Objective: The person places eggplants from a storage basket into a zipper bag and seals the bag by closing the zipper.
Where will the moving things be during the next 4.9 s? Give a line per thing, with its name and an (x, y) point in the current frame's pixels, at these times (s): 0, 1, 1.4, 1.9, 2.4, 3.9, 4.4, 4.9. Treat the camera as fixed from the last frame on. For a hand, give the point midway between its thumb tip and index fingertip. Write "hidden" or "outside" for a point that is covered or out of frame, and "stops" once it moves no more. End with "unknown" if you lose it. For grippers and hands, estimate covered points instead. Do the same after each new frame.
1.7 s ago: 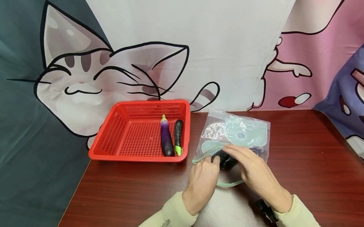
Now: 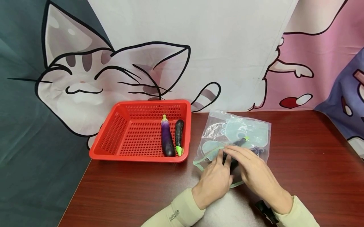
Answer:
left hand: (231, 165) (234, 174) (232, 176) (227, 175) (207, 156) (168, 119) (164, 126) (166, 128)

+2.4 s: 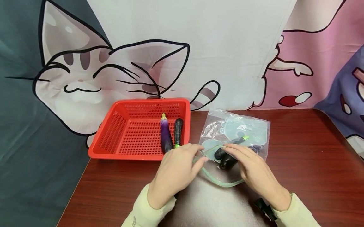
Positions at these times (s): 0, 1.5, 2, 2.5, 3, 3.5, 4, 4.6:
large purple eggplant: (166, 136) (166, 136) (166, 136) (166, 135) (165, 135) (163, 135) (162, 134) (160, 131)
left hand: (206, 155) (167, 118) (163, 125) (165, 127) (160, 129) (156, 130) (153, 130) (150, 128)

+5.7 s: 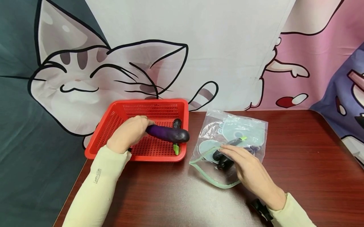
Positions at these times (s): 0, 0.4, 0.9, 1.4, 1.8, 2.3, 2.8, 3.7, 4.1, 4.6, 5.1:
large purple eggplant: (162, 132) (164, 136) (168, 142) (177, 152) (181, 158) (189, 167) (192, 171) (197, 173) (202, 174) (207, 177) (214, 178)
left hand: (148, 132) (151, 135) (155, 142) (163, 152) (166, 159) (172, 168) (174, 173) (177, 181) (181, 184) (188, 186) (195, 187)

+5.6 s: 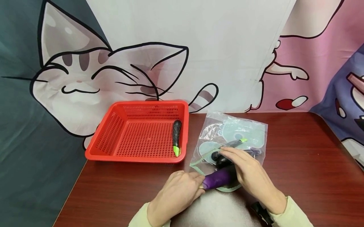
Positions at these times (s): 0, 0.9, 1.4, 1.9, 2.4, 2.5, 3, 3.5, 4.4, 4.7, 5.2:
large purple eggplant: (222, 177) (229, 172) (232, 170) (235, 168) (239, 165) (239, 164) (243, 161) (245, 159) (247, 154) stops
left hand: (201, 190) (211, 185) (212, 183) (217, 181) (223, 176) (224, 175) (228, 172) (232, 172) stops

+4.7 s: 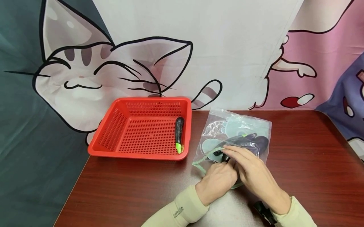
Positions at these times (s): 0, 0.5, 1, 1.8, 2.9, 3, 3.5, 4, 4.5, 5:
left hand: (235, 171) (236, 171) (234, 175) (223, 170) (192, 139) (189, 137) (181, 129) (177, 130) (177, 133) (178, 136)

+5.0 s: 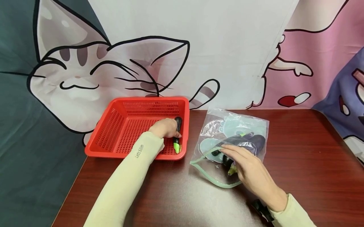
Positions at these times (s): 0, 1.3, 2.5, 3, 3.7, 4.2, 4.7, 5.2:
dark eggplant with green stem: (177, 134) (174, 130) (170, 125) (171, 123) (178, 128) (182, 141) (185, 149) (193, 158)
left hand: (176, 136) (174, 133) (170, 130) (171, 127) (173, 133) (178, 145) (185, 154) (191, 163)

